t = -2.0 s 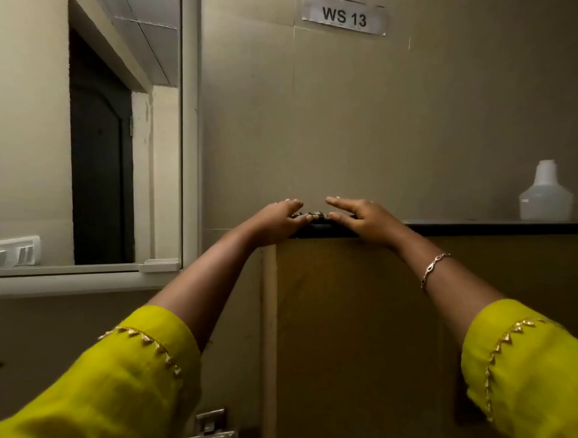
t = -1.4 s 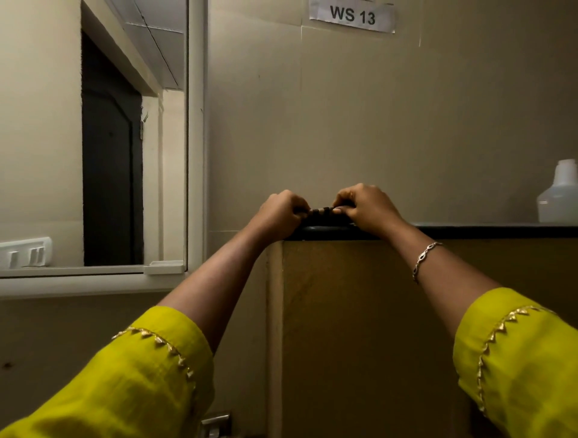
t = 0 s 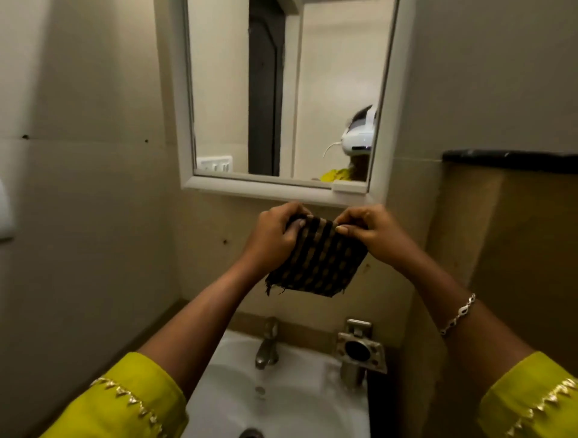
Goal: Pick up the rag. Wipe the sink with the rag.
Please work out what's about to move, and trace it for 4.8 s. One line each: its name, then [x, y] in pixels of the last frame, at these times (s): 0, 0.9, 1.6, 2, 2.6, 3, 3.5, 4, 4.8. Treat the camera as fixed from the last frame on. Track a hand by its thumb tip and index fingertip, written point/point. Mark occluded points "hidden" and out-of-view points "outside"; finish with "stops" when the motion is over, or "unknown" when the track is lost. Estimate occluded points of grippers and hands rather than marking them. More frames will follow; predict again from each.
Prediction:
black and tan checked rag: [317, 256] [220, 434] [239, 328] [239, 351] [242, 349] [217, 337] [205, 343] [243, 352] [204, 347]
left hand: [302, 214]/[314, 216] [183, 368]/[183, 354] [168, 414]/[168, 374] [162, 426]/[166, 383] [164, 428]/[165, 385] [167, 430]/[166, 384] [166, 414]/[165, 375] [164, 407]/[164, 382] [162, 409]/[164, 383]
right hand: [335, 227]/[330, 229] [222, 423]/[220, 420] [239, 347]/[235, 322] [219, 363]/[235, 342] [226, 351]/[243, 341] [200, 340]/[216, 324] [189, 351]/[195, 343] [223, 364]/[237, 362] [188, 357]/[193, 348]

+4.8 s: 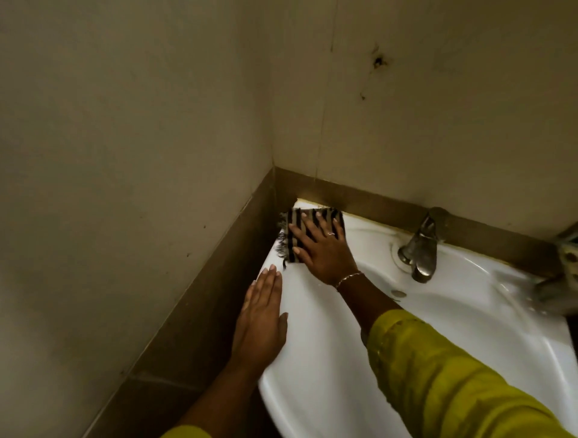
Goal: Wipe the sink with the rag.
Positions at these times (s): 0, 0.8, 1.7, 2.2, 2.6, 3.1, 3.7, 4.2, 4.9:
black and tan checked rag: [313, 235] [290, 259] [269, 295] [272, 335] [301, 398] outside outside outside [552, 404]
left hand: [285, 311]/[275, 277] [276, 290]/[256, 262] [225, 297]/[241, 285] [276, 341]/[262, 298] [319, 393]/[299, 330] [365, 413]/[335, 364] [352, 402]/[323, 361] outside/[380, 404] outside/[420, 409]
right hand: [297, 248]/[297, 233] [269, 268]/[267, 249] [231, 291]/[263, 260] [244, 344]/[258, 305] [272, 406]/[271, 371] outside outside outside [529, 429]/[548, 386]

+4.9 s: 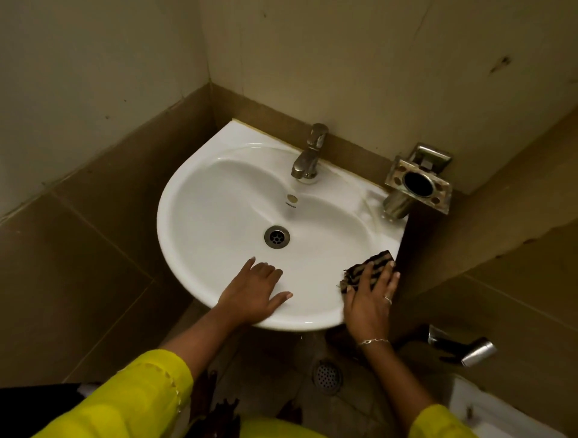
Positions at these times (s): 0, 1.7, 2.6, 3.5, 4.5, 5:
black and tan checked rag: [369, 274] [341, 190] [304, 193] [208, 167] [186, 212] [200, 258]
left hand: [293, 292]/[279, 269] [364, 300]/[358, 258] [203, 195]/[198, 199] [172, 190]/[169, 181] [149, 188]/[162, 183] [198, 217]/[203, 210]
right hand: [349, 288]/[372, 264] [314, 194]/[330, 176] [299, 213]/[289, 181] [196, 159]/[201, 142] [156, 209]/[175, 186] [161, 261]/[176, 236]

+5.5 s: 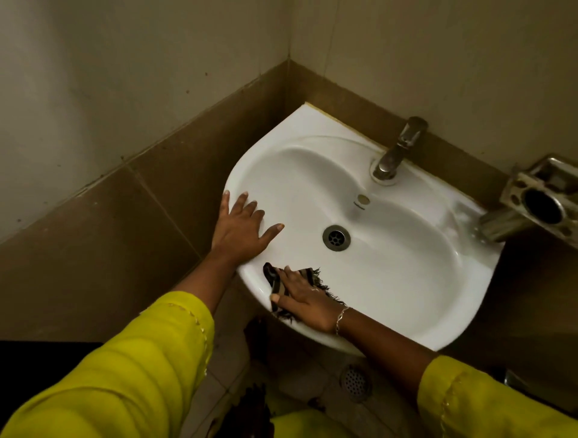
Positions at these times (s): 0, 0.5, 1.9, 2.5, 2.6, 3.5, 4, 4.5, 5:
black and tan checked rag: [298, 291] [366, 317] [377, 207] [420, 258] [419, 266] [296, 283] [267, 212] [286, 175] [322, 195]
left hand: [282, 225]/[261, 211] [286, 241]/[266, 219] [281, 241]/[258, 236] [285, 237]/[264, 222] [285, 236]/[264, 222] [280, 213]/[272, 205] [279, 214]/[271, 197] [279, 218]/[266, 201] [281, 220]/[266, 204]
right hand: [271, 295]/[275, 265] [340, 324]/[335, 296] [396, 216]/[379, 215] [401, 284]/[391, 260] [413, 295]/[386, 268] [280, 295]/[269, 262] [251, 218]/[240, 210] [265, 178]/[274, 164] [291, 213]/[313, 184]

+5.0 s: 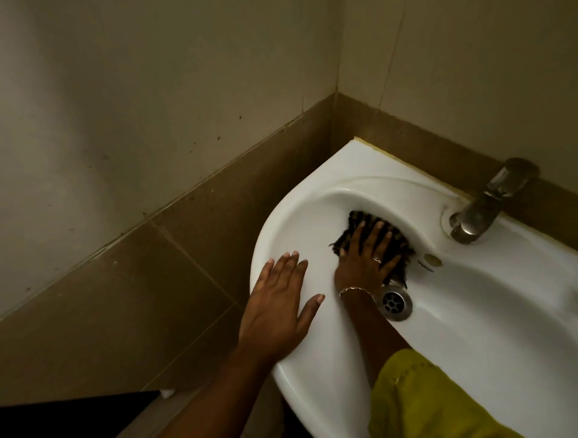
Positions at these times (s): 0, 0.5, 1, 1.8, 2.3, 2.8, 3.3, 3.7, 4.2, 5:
black and tan checked rag: [374, 245] [318, 251] [312, 274] [367, 381] [474, 401] [483, 302] [449, 276] [491, 346] [401, 392] [331, 242]
left hand: [322, 289]/[305, 262] [323, 290]/[307, 259] [325, 288]/[308, 257] [321, 291]/[298, 286] [329, 319]/[310, 260] [325, 279]/[293, 274] [314, 288]/[288, 274] [321, 286]/[298, 257] [319, 279]/[307, 251] [318, 277]/[305, 258]
right hand: [335, 265]/[363, 231] [297, 255]/[307, 223] [286, 301]/[293, 252] [346, 406]/[323, 340] [435, 402]/[411, 356] [492, 332]/[473, 309] [452, 288]/[450, 289] [477, 394]/[443, 333] [386, 424]/[361, 365] [312, 261]/[303, 240]

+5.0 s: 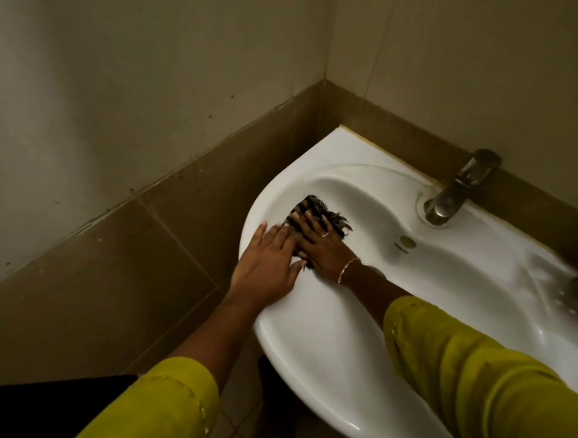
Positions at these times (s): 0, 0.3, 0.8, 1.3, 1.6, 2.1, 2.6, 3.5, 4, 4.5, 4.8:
black and tan checked rag: [315, 226] [343, 214] [329, 261] [334, 325] [390, 354] [424, 288] [415, 326] [354, 265] [378, 297] [356, 165] [356, 216]
left hand: [304, 257]/[290, 240] [304, 256]/[289, 233] [299, 261]/[282, 249] [305, 260]/[290, 232] [302, 259]/[289, 233] [299, 261]/[280, 248] [302, 261]/[286, 243] [298, 259]/[281, 244] stops
right hand: [297, 244]/[289, 224] [336, 246]/[323, 207] [309, 268]/[313, 240] [321, 350]/[310, 301] [393, 392]/[359, 332] [422, 312]/[411, 291] [401, 322]/[385, 299] [343, 275]/[342, 245] [391, 274]/[369, 278] [361, 194]/[339, 172] [357, 239]/[336, 217]

